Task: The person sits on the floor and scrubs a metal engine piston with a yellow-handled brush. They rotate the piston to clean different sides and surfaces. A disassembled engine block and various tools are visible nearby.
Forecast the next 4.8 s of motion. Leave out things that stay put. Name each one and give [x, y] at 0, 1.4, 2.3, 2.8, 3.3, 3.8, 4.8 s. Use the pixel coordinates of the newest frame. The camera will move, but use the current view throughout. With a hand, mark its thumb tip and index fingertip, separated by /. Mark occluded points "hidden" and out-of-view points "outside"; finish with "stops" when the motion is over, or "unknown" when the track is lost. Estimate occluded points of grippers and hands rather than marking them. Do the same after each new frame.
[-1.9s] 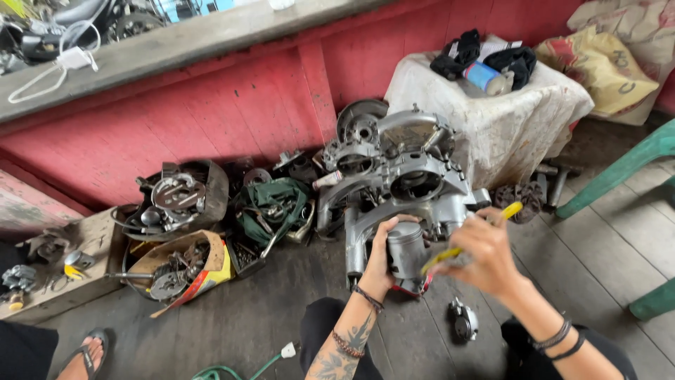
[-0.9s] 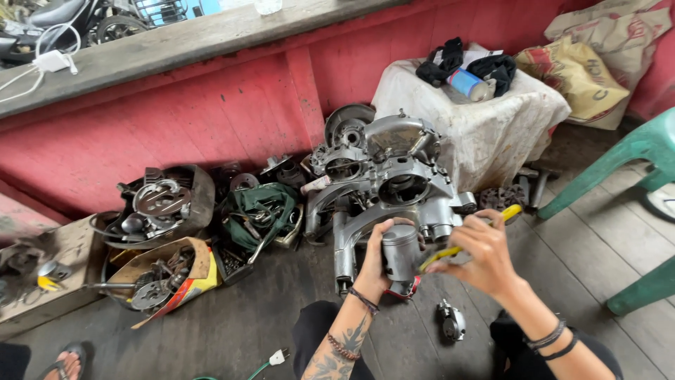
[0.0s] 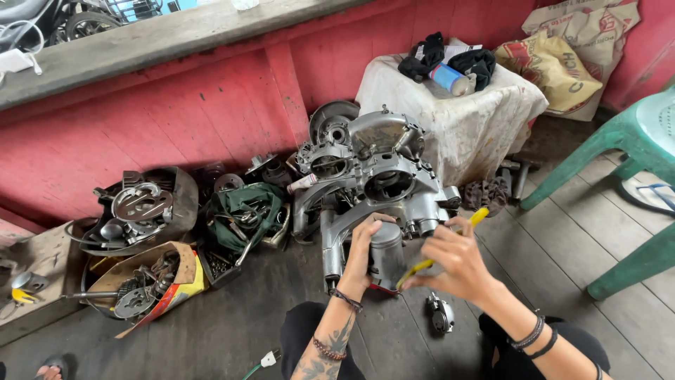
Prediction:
gray metal engine piston: [387, 252] [392, 248] [396, 347] [400, 361] [411, 379] outside outside
yellow-handled wire brush: [443, 248] [450, 243] [447, 326] [476, 347] [494, 320] [476, 357] [487, 360]
left hand: [382, 222]/[398, 225] [398, 228]/[398, 215] [380, 352]/[392, 305] outside/[390, 317] outside/[403, 333] outside/[398, 340] outside/[392, 342]
right hand: [398, 282]/[425, 265] [408, 277]/[434, 257] outside/[439, 352] outside/[459, 378] outside/[483, 341] outside outside

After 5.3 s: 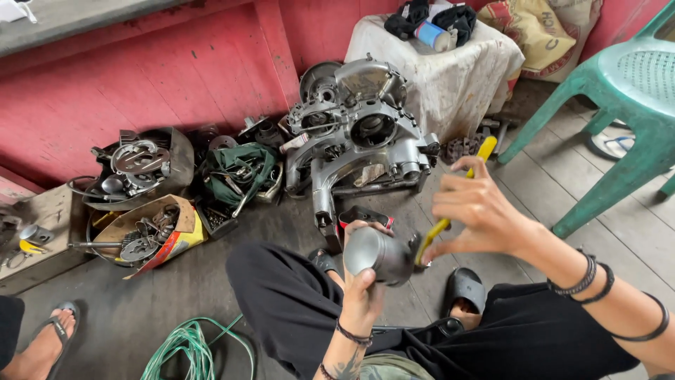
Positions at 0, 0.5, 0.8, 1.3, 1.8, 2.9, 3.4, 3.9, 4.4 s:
gray metal engine piston: [378, 256] [380, 255] [382, 257] [387, 259] [391, 257] [393, 258] [386, 254] stops
yellow-handled wire brush: [456, 203] [449, 211] [440, 225] [443, 222] [455, 202] [452, 203] [442, 219] [438, 230] [455, 203]
left hand: [371, 272]/[366, 228] [378, 270]/[368, 227] [382, 272]/[372, 228] [389, 273]/[377, 229] [394, 272]/[382, 229] [396, 273]/[389, 234] [391, 267]/[379, 231] [389, 264]/[376, 229] [384, 266]/[376, 228]
right hand: [422, 263]/[444, 229] [416, 277]/[431, 240] [413, 294]/[426, 253] [415, 290]/[430, 249] [422, 263]/[443, 227] [418, 264]/[443, 229] [411, 287]/[430, 246] [409, 297]/[431, 254] [419, 261]/[448, 226]

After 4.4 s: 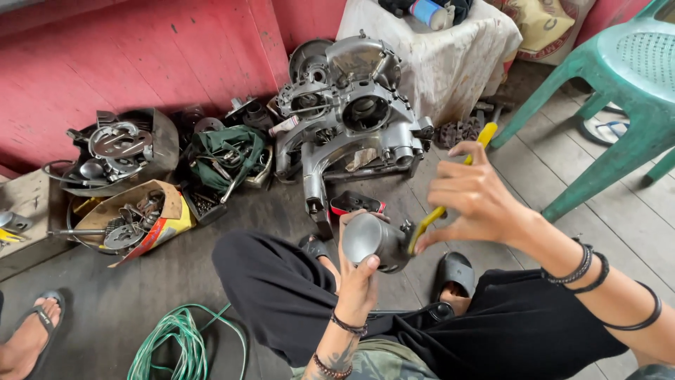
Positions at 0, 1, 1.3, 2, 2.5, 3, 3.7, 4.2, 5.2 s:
gray metal engine piston: [376, 243] [374, 242] [376, 244] [378, 248] [392, 233] [396, 249] [407, 252] [407, 246] [413, 248]
yellow-handled wire brush: [451, 191] [435, 213] [438, 206] [476, 157] [460, 196] [455, 219] [472, 188] [468, 207] [493, 179]
left hand: [377, 257]/[369, 217] [365, 257]/[364, 216] [372, 259]/[366, 217] [354, 254]/[373, 211] [363, 236]/[395, 206] [367, 250]/[397, 215] [385, 258]/[402, 220] [396, 260]/[408, 223] [396, 253]/[412, 215]
right hand: [413, 252]/[444, 215] [415, 285]/[429, 239] [414, 274]/[428, 232] [453, 181]/[467, 177] [421, 208]/[443, 219] [427, 229]/[446, 246] [437, 201]/[451, 215] [437, 225]/[448, 238] [451, 194]/[472, 208]

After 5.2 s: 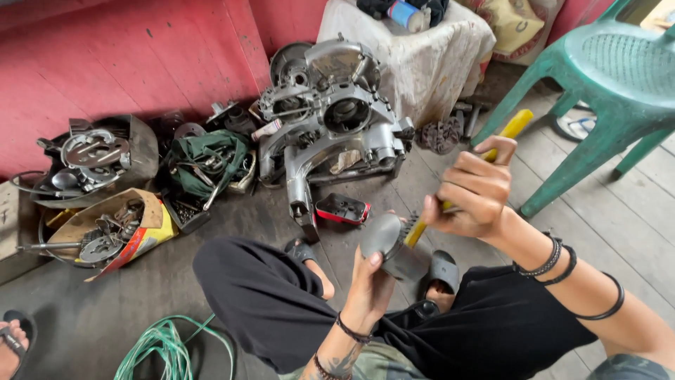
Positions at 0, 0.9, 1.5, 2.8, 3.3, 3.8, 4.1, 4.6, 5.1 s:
gray metal engine piston: [394, 248] [391, 246] [398, 244] [391, 242] [386, 236] [397, 249] [389, 263] [378, 263] [379, 276]
yellow-handled wire brush: [467, 177] [467, 181] [469, 184] [469, 179] [448, 213] [458, 178] [441, 188] [420, 224] [425, 204]
left hand: [378, 254]/[393, 215] [373, 257]/[387, 216] [372, 253]/[386, 205] [371, 253]/[375, 209] [373, 253]/[376, 209] [369, 248]/[387, 212] [359, 246]/[384, 218] [354, 242]/[380, 222] [358, 241]/[392, 225]
right hand: [428, 193]/[449, 207] [431, 197]/[441, 213] [437, 198]/[446, 215] [427, 192]/[442, 207] [408, 240]/[415, 243] [426, 185]/[439, 205] [414, 192]/[432, 210] [393, 235]/[411, 250] [402, 207]/[417, 228]

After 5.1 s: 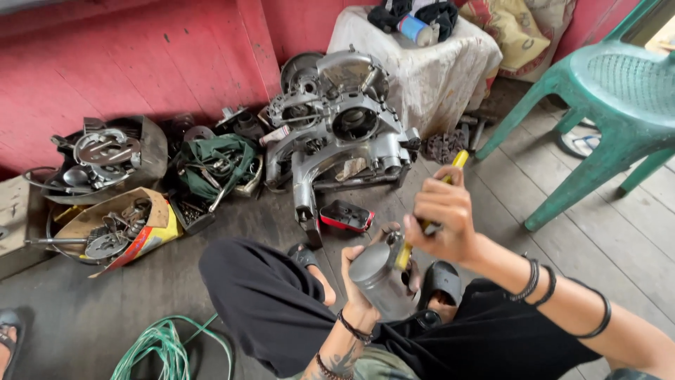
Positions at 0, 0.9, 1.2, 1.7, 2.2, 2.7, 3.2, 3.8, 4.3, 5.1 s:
gray metal engine piston: [383, 281] [382, 283] [384, 285] [389, 255] [395, 251] [383, 248] [386, 252] [385, 249] [373, 243] [371, 244]
yellow-handled wire brush: [431, 210] [426, 211] [425, 217] [440, 220] [446, 202] [440, 215] [451, 199] [451, 194] [439, 204] [434, 222]
left hand: [363, 246]/[397, 231] [365, 250]/[398, 234] [366, 249]/[401, 234] [366, 242]/[385, 225] [369, 239]/[384, 224] [374, 252]/[375, 223] [380, 255]/[376, 224] [379, 253]/[375, 223] [366, 247]/[364, 220] [374, 247]/[367, 225]
right hand: [409, 213]/[423, 234] [407, 206]/[426, 225] [408, 213]/[427, 234] [407, 233]/[417, 248] [412, 214]/[421, 228] [402, 232]/[415, 246] [418, 212]/[426, 228] [415, 207]/[424, 221] [402, 223]/[414, 233] [394, 243]/[403, 251]

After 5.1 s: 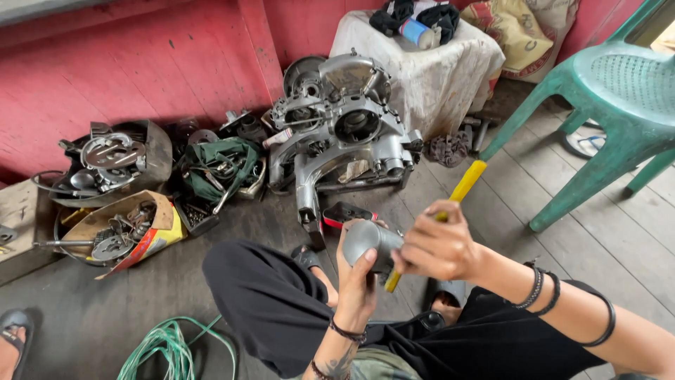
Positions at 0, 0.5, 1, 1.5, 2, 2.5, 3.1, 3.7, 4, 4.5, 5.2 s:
gray metal engine piston: [372, 247] [375, 251] [373, 248] [377, 256] [375, 249] [381, 255] [382, 252] [382, 252] [381, 254] [387, 261] [379, 255]
yellow-handled wire brush: [436, 226] [445, 203] [434, 221] [438, 202] [425, 232] [446, 198] [434, 220] [436, 237] [440, 230] [447, 211] [441, 207]
left hand: [375, 251]/[369, 228] [367, 254]/[368, 227] [362, 252]/[363, 224] [365, 257]/[372, 228] [375, 254]/[375, 227] [375, 258]/[379, 229] [374, 254]/[378, 228] [378, 257]/[382, 230] [376, 256]/[381, 226] [375, 258]/[387, 236] [365, 251]/[376, 225]
right hand: [396, 247]/[405, 255] [408, 217]/[428, 227] [398, 243]/[417, 252] [411, 205]/[427, 222] [397, 249]/[411, 259] [417, 201]/[433, 217] [405, 231]/[423, 245] [402, 260]/[421, 262] [409, 247]/[417, 257] [417, 222]/[428, 235] [413, 212]/[422, 228]

